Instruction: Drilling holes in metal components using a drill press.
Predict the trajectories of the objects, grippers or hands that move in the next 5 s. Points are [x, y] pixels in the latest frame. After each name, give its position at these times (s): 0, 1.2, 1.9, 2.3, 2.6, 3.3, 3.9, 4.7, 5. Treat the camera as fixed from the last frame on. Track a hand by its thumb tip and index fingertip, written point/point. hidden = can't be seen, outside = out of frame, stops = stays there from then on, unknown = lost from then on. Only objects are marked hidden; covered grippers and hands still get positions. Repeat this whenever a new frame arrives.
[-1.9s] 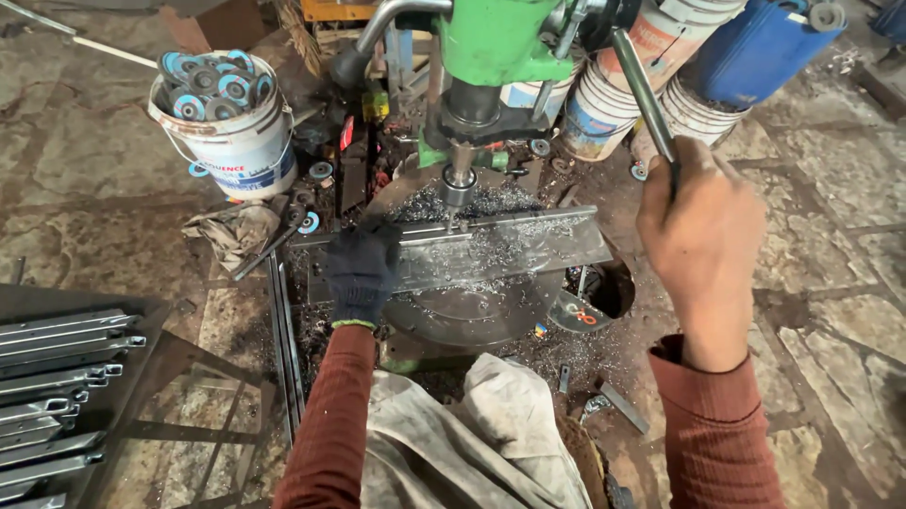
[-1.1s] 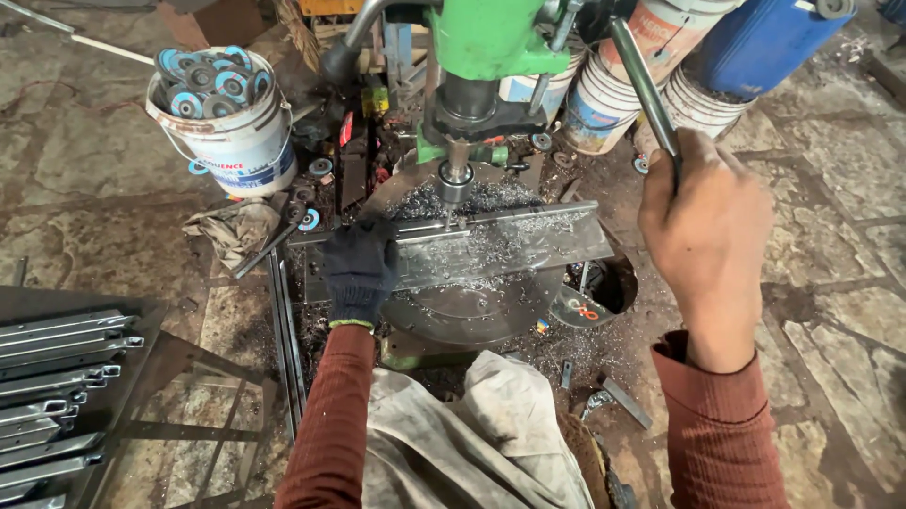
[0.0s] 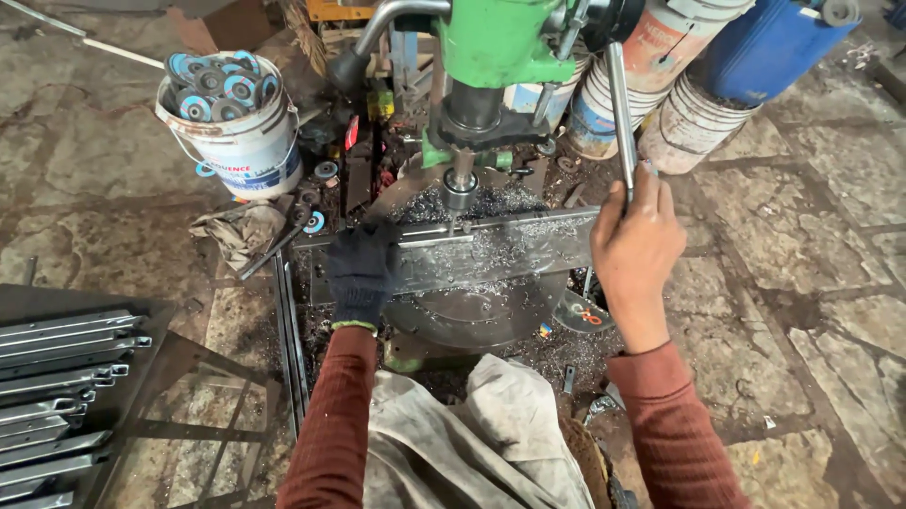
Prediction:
chrome drill press feed lever: [623, 116] [655, 97] [652, 93] [628, 114] [623, 114] [661, 96] [663, 95] [649, 95] [632, 116]
square steel tube: [394, 242] [410, 244] [439, 232] [438, 237] [437, 236] [436, 243] [407, 253] [404, 238] [408, 243]
left hand: [395, 250]/[391, 233] [404, 252]/[409, 235] [434, 244]/[431, 236] [435, 244]/[433, 234] [432, 243]/[435, 224] [435, 251]/[427, 234] [414, 258]/[408, 239] [395, 243]/[388, 233] [397, 242]/[390, 235]
right hand: [620, 184]/[638, 166] [670, 156]/[681, 146] [664, 161]/[679, 141] [627, 181]/[643, 163] [620, 183]/[639, 160] [677, 155]/[690, 136] [673, 152]/[689, 137] [658, 165]/[674, 143] [628, 185]/[651, 156]

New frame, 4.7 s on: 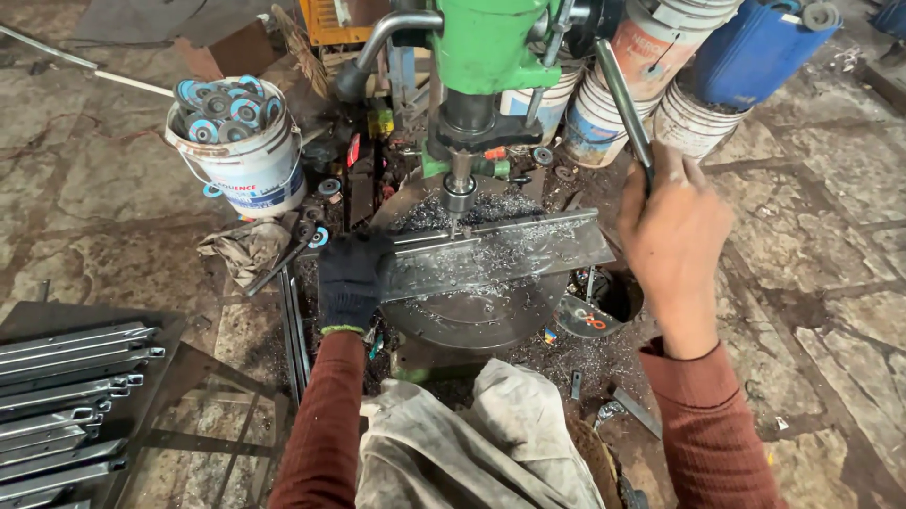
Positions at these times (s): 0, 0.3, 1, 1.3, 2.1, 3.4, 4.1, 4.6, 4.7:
chrome drill press feed lever: [624, 105] [611, 125] [630, 106] [625, 105] [614, 125] [644, 107] [639, 108] stops
square steel tube: [399, 249] [403, 253] [425, 249] [434, 246] [435, 248] [381, 287] [382, 271] [394, 258] [397, 258]
left hand: [390, 254]/[383, 245] [392, 253]/[385, 246] [421, 257]/[421, 243] [437, 258]/[434, 248] [432, 260]/[431, 253] [406, 294]/[419, 275] [409, 268]/[413, 254] [423, 260]/[427, 249] [425, 260]/[428, 245]
right hand: [636, 171]/[650, 149] [610, 190]/[631, 162] [649, 162]/[657, 146] [643, 172]/[657, 150] [620, 194]/[642, 165] [658, 165]/[669, 146] [653, 169]/[668, 147] [647, 172]/[662, 148] [646, 173]/[659, 153]

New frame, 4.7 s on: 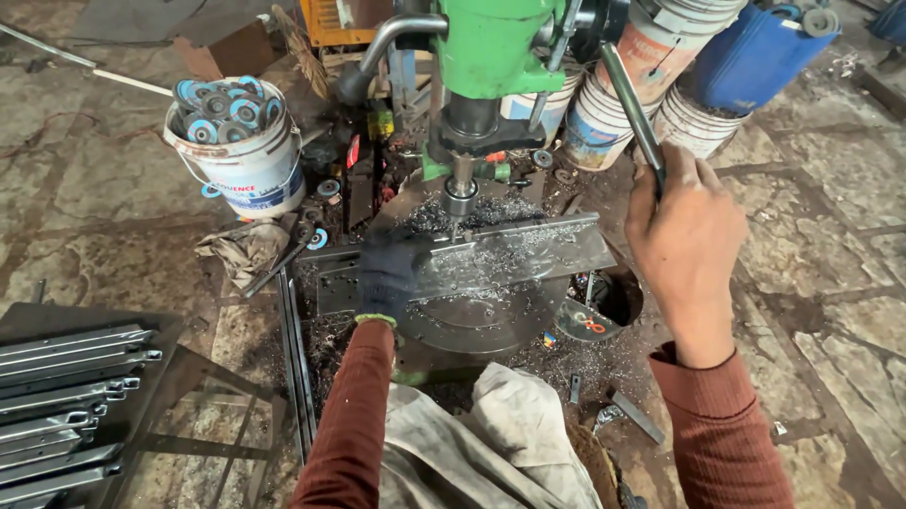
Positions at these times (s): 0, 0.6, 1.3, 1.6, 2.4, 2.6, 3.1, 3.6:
chrome drill press feed lever: [633, 107] [610, 127] [647, 100] [640, 103] [646, 106] [641, 108] [637, 115] [620, 128]
square steel tube: [396, 256] [400, 251] [404, 266] [404, 283] [402, 267] [396, 259] stops
left hand: [425, 258]/[428, 243] [427, 253]/[428, 249] [431, 267]/[428, 251] [412, 271]/[414, 268] [440, 270]/[432, 260] [438, 263]/[432, 257] [429, 260]/[425, 259] [435, 257]/[432, 250]
right hand: [646, 171]/[660, 150] [608, 190]/[625, 165] [668, 157]/[674, 142] [659, 158]/[670, 145] [664, 165]/[674, 149] [661, 166]/[669, 149] [651, 182]/[667, 155] [617, 198]/[643, 165]

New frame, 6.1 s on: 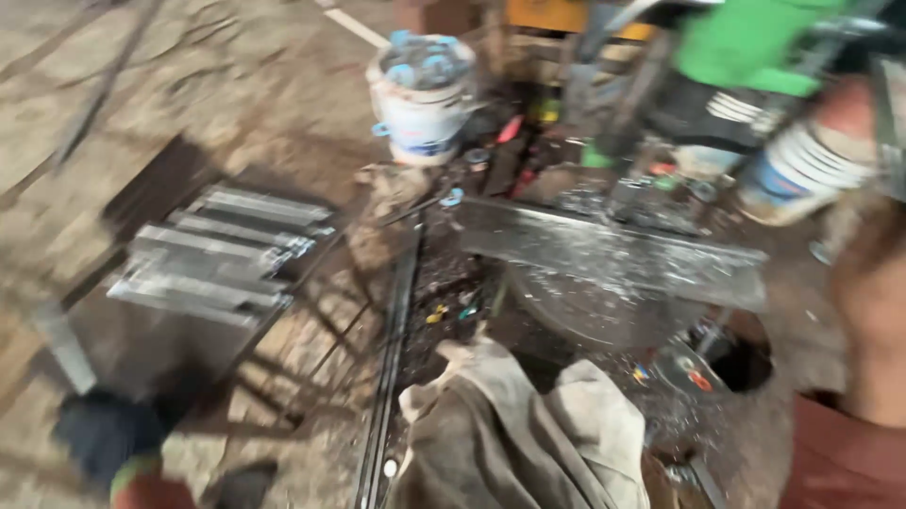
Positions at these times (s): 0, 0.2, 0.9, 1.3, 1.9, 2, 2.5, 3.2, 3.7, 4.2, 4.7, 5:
chrome drill press feed lever: hidden [901, 153] [897, 142] [886, 142] [876, 146] [849, 155] [900, 136] [894, 135] [881, 140] [876, 140] [846, 150] [885, 136]
square steel tube: [82, 385] [233, 296] [536, 234] [536, 230] [539, 230] [538, 231] [540, 235] [566, 241] stops
left hand: [191, 382]/[136, 393] [275, 355]/[269, 326] [525, 234]/[529, 220] [535, 238]/[543, 219] [539, 237]/[536, 227] [538, 238]/[537, 228] [525, 240]/[530, 223] [560, 248]/[568, 238] [563, 249]/[564, 239] [552, 242]/[553, 235] [556, 243]/[557, 234] [563, 243]/[559, 231]

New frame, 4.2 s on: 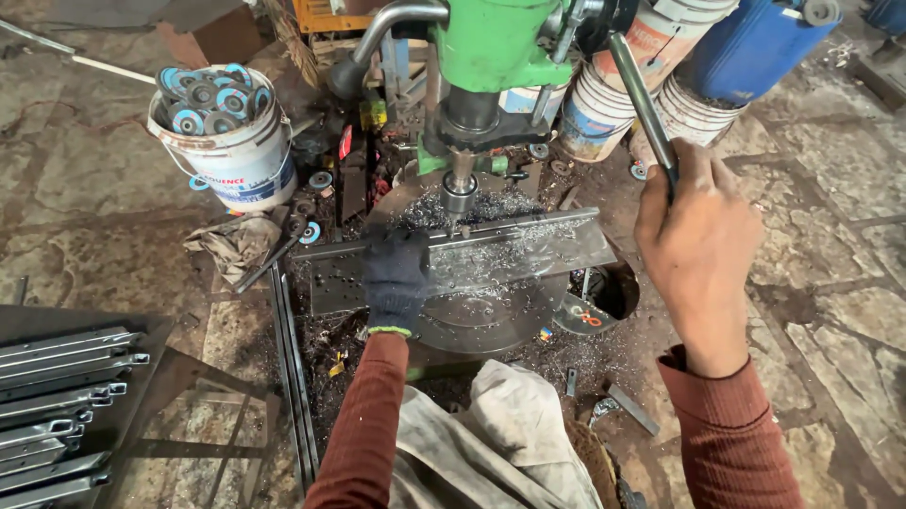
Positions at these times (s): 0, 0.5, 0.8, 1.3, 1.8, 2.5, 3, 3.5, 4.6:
chrome drill press feed lever: [643, 102] [625, 112] [648, 99] [656, 93] [657, 92] [650, 97] [627, 119] [614, 125] [658, 103]
square steel tube: [432, 242] [433, 238] [432, 242] [429, 269] [422, 268] [397, 243] [398, 246] [402, 250] [441, 244]
left hand: [421, 252]/[419, 245] [425, 251]/[423, 242] [431, 251]/[423, 240] [425, 271]/[420, 258] [412, 270]/[405, 260] [405, 256]/[404, 239] [403, 255]/[399, 245] [404, 258]/[403, 245] [450, 252]/[446, 244]
right hand: [660, 172]/[680, 146] [626, 187]/[650, 156] [668, 165]/[681, 143] [675, 154]/[690, 132] [674, 152]/[688, 132] [666, 162]/[678, 143] [628, 189]/[649, 161] [606, 193]/[630, 167] [672, 169]/[687, 145]

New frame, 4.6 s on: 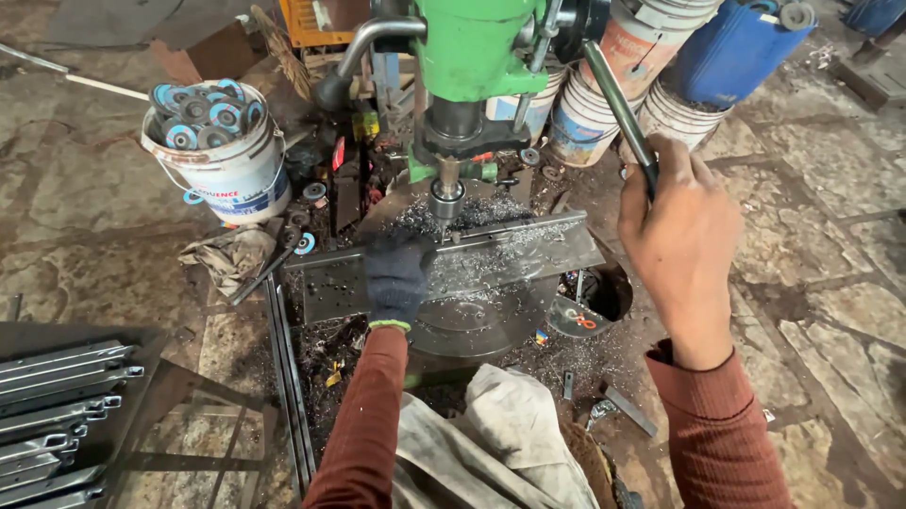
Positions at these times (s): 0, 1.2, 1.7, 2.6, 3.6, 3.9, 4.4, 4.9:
chrome drill press feed lever: [620, 105] [589, 124] [631, 100] [634, 104] [620, 103] [616, 108] [611, 112] [608, 116]
square steel tube: [426, 249] [428, 245] [419, 261] [363, 292] [391, 271] [385, 262] stops
left hand: [435, 257]/[431, 249] [432, 257]/[428, 246] [416, 271]/[410, 260] [415, 278]/[430, 251] [423, 271]/[422, 259] [409, 262]/[410, 250] [402, 261]/[403, 252] [400, 260]/[404, 254]
right hand: [636, 168]/[649, 143] [587, 190]/[611, 164] [651, 158]/[663, 135] [650, 162]/[663, 138] [636, 168]/[648, 146] [630, 172]/[642, 149] [627, 183]/[645, 152] [621, 181]/[639, 151]

